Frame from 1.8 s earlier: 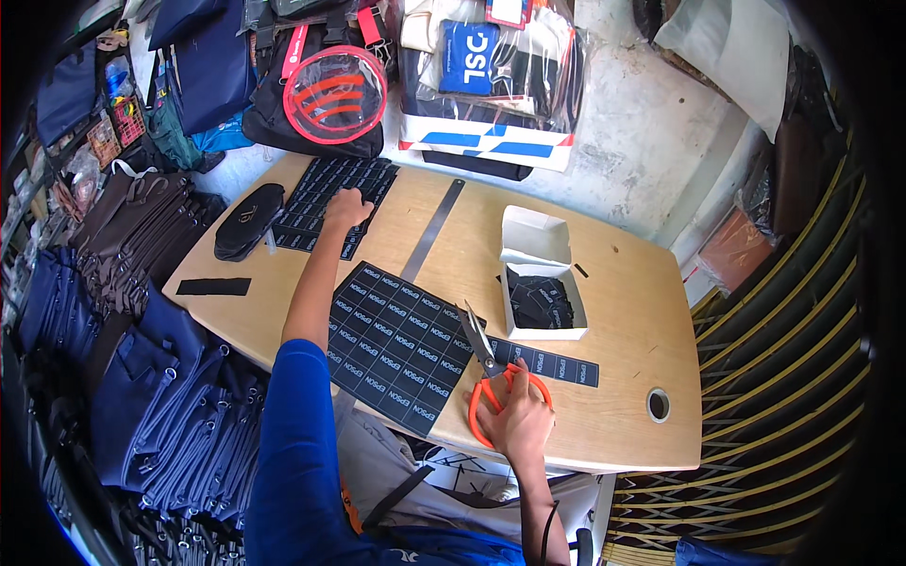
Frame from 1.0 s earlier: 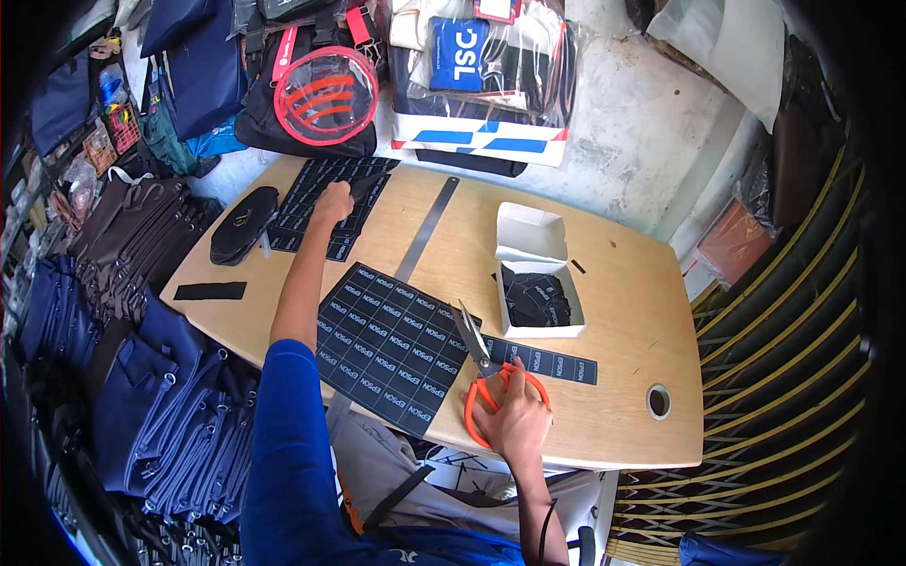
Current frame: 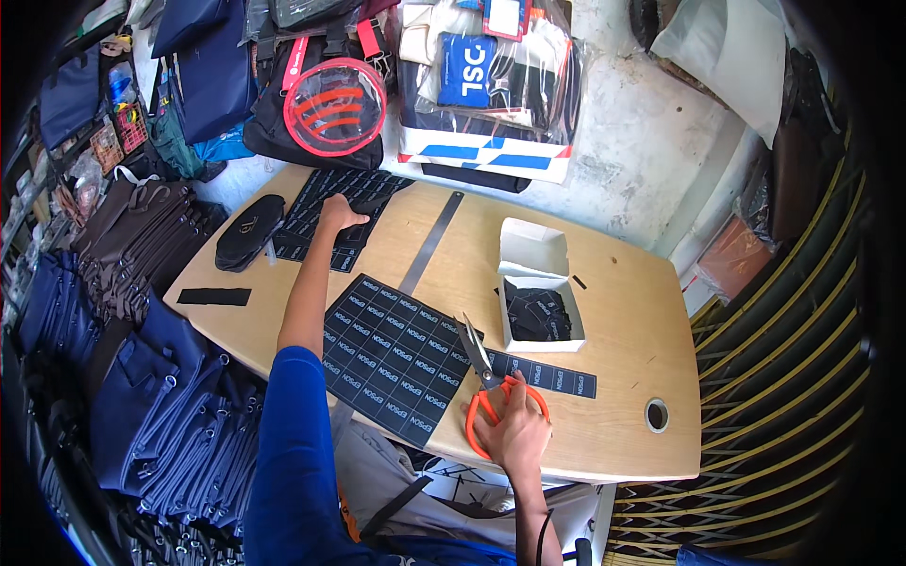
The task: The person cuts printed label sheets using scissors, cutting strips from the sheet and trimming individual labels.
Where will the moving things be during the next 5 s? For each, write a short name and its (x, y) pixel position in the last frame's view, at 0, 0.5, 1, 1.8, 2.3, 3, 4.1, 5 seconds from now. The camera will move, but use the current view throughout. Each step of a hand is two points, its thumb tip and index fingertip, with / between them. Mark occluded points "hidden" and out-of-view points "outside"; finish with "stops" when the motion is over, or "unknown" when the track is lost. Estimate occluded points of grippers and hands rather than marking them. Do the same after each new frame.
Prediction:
orange-handled scissors: (490, 383) (489, 383) (490, 384) (491, 380) (489, 382) (506, 373) stops
black EPSON label sheet: (394, 357) (394, 357) (394, 357) (394, 357) (394, 357) (394, 357) (394, 357) (451, 423)
black EPSON label sheet: (344, 201) (344, 201) (343, 201) (352, 180) (395, 236) (409, 385) (392, 376) (405, 375)
left hand: (368, 223)/(339, 208) (369, 224)/(338, 210) (369, 224)/(339, 211) (322, 182)/(324, 175) (320, 244)/(330, 221) (417, 451)/(385, 405) (339, 377)/(294, 365) (330, 374)/(321, 368)
right hand: (471, 410)/(523, 373) (468, 411)/(520, 376) (470, 408)/(520, 374) (471, 406)/(523, 373) (471, 407)/(521, 373) (482, 395)/(524, 382) stops

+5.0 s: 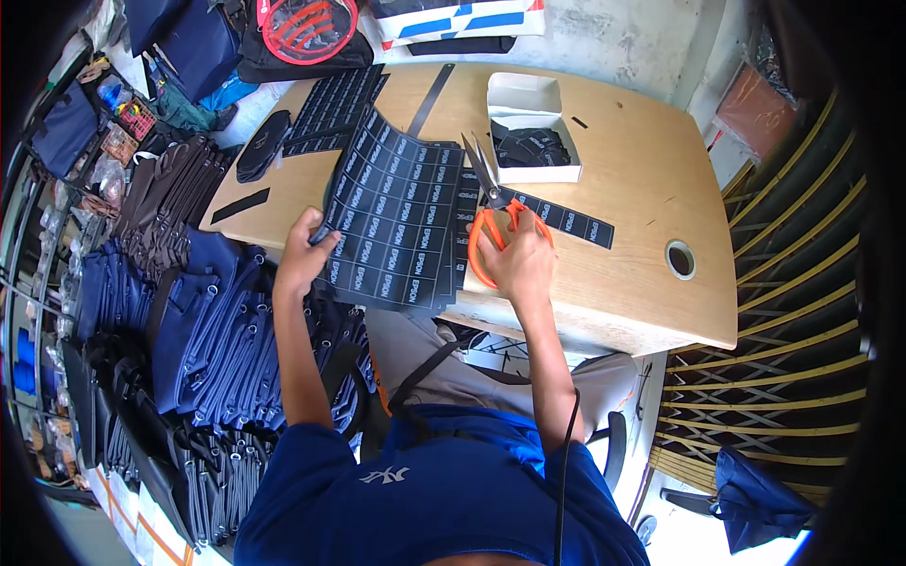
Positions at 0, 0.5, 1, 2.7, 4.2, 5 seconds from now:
orange-handled scissors: (497, 204) (501, 209) (522, 236) (595, 291) (613, 251) (554, 259)
black EPSON label strip: (558, 216) (558, 216) (558, 216) (551, 246) (554, 273) (524, 282)
black EPSON label sheet: (411, 229) (355, 176) (676, 64) (629, 170) stops
black EPSON label sheet: (392, 212) (356, 167) (665, 40) (629, 166) stops
left hand: (338, 236)/(328, 230) (304, 123)/(297, 105) (611, 43)/(612, 45) (520, 267)/(519, 238) (519, 310)/(531, 271) (502, 277)/(504, 271)
right hand: (480, 235)/(517, 222) (486, 240)/(526, 225) (504, 266)/(551, 248) (566, 306)/(574, 304) (566, 257)/(588, 263) (507, 280)/(532, 277)

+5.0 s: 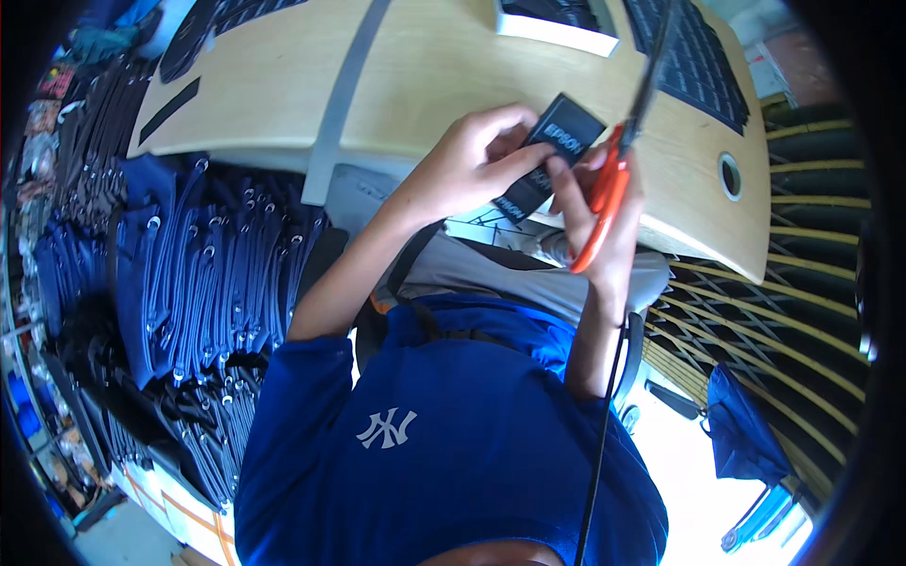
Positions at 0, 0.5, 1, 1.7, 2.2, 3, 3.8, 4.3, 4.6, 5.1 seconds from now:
orange-handled scissors: (620, 149) (639, 207) (687, 220) (606, 272) (612, 265) (615, 263) (608, 264) (644, 243) (648, 231) (609, 227)
black EPSON label strip: (545, 160) (545, 169) (574, 206) (542, 145) (555, 161) (557, 169) (551, 161) (577, 192) (584, 220) (546, 177)
left hand: (543, 160)/(543, 151) (557, 152)/(547, 154) (585, 217)/(570, 210) (580, 133)/(560, 141) (589, 156)/(569, 165) (596, 166)/(576, 174) (586, 157)/(569, 165) (584, 185)/(581, 189) (587, 224)/(582, 222) (553, 157)/(564, 157)
right hand: (554, 167)/(586, 167) (610, 250)/(608, 224) (617, 211)/(650, 210) (622, 345)/(578, 292) (630, 341)/(582, 288) (633, 321)/(586, 291) (613, 282)/(589, 307) (658, 299)/(588, 270) (591, 249)/(610, 236) (556, 258)/(583, 236)

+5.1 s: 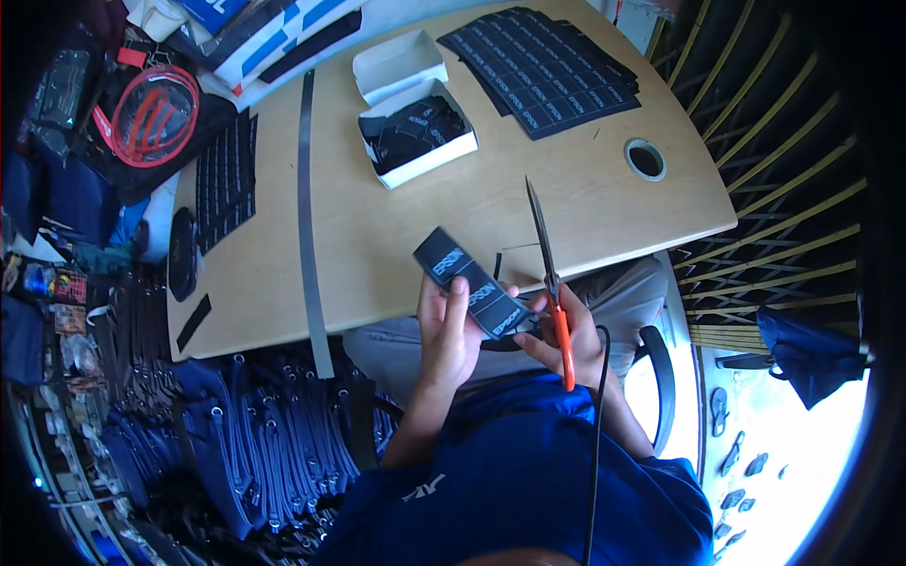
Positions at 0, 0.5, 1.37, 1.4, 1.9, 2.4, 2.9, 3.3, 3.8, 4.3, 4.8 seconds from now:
orange-handled scissors: (553, 290) (586, 266) (554, 252) (555, 252) (553, 288) (549, 326) (546, 316) stops
black EPSON label strip: (474, 287) (451, 297) (480, 283) (479, 282) (442, 261) (455, 244) (473, 252) (475, 254) (475, 253) (472, 251) (465, 251)
left hand: (460, 280)/(472, 271) (367, 296)/(354, 275) (486, 294)/(473, 252) (487, 292)/(477, 258) (456, 231)/(461, 237) (483, 241)/(475, 248) (500, 253)/(488, 266) (505, 254)/(489, 272) (503, 255)/(491, 264) (504, 251)/(494, 256) (496, 251)/(488, 256)
right hand: (519, 341)/(536, 311) (528, 302)/(553, 285) (494, 286)/(510, 262) (496, 285)/(512, 261) (560, 350)/(529, 313) (566, 382)/(540, 348) (570, 369)/(533, 348) (570, 366)/(534, 349) (558, 352)/(537, 356) (550, 342)/(547, 365) (539, 342)/(547, 362)

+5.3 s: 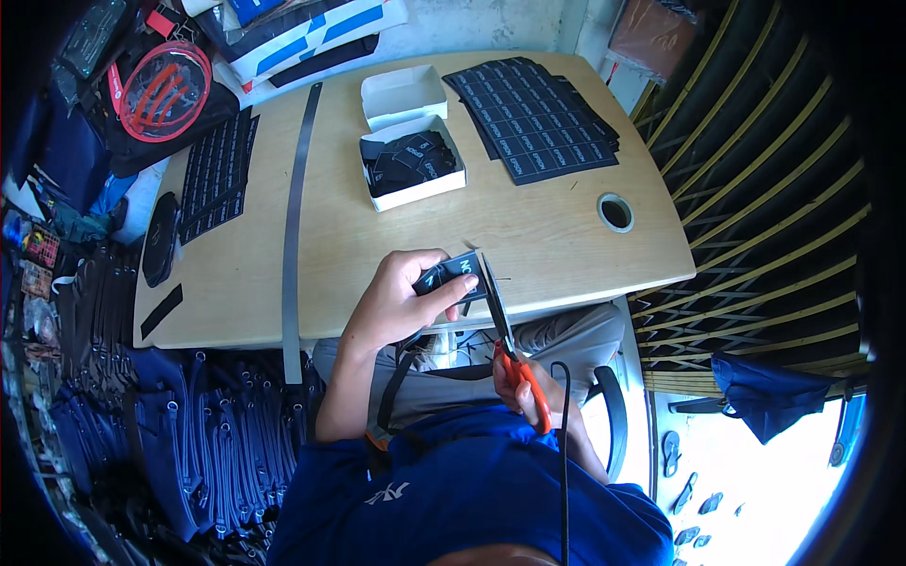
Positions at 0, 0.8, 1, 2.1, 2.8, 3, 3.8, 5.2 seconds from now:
orange-handled scissors: (510, 350) (510, 342) (540, 321) (510, 310) (537, 263) (527, 256) (508, 285) (487, 401)
black EPSON label strip: (446, 280) (454, 302) (473, 313) (433, 291) (468, 294) (485, 290) (414, 284) (370, 302)
left hand: (475, 283)/(462, 290) (485, 312)/(470, 318) (489, 314)/(485, 324) (401, 276)/(402, 265) (434, 321)/(424, 307) (458, 349)/(440, 311) (414, 311)/(399, 290) (411, 351)/(373, 333)
right hand: (517, 388)/(508, 389) (511, 366)/(509, 385) (543, 361)/(511, 361) (500, 352)/(483, 339) (481, 285)/(501, 289) (485, 282)/(505, 278) (472, 332)/(492, 309) (492, 435)/(490, 429)

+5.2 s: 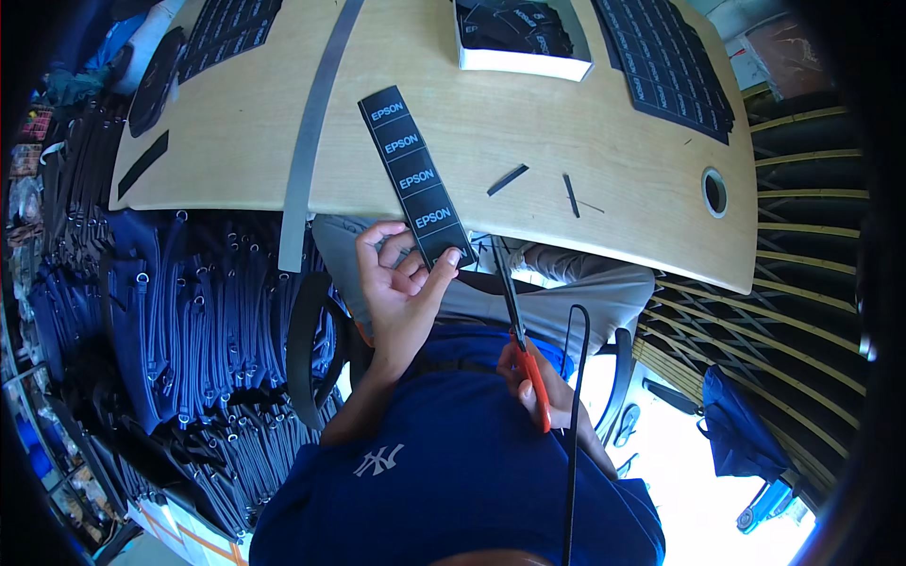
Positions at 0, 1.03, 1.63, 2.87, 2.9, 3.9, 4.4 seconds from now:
black EPSON label strip: (416, 180) (427, 188) (428, 189) (433, 190) (432, 190) (444, 208) (452, 215)
left hand: (453, 257)/(410, 221) (463, 268)/(435, 243) (463, 268)/(436, 241) (463, 268)/(449, 242) (462, 269)/(450, 243) (468, 262)/(469, 256) (471, 264)/(476, 259)
right hand: (521, 388)/(509, 369) (514, 380)/(492, 371) (513, 363)/(497, 373) (513, 378)/(496, 378) (512, 378)/(496, 378) (510, 369)/(500, 369) (512, 365)/(495, 366)

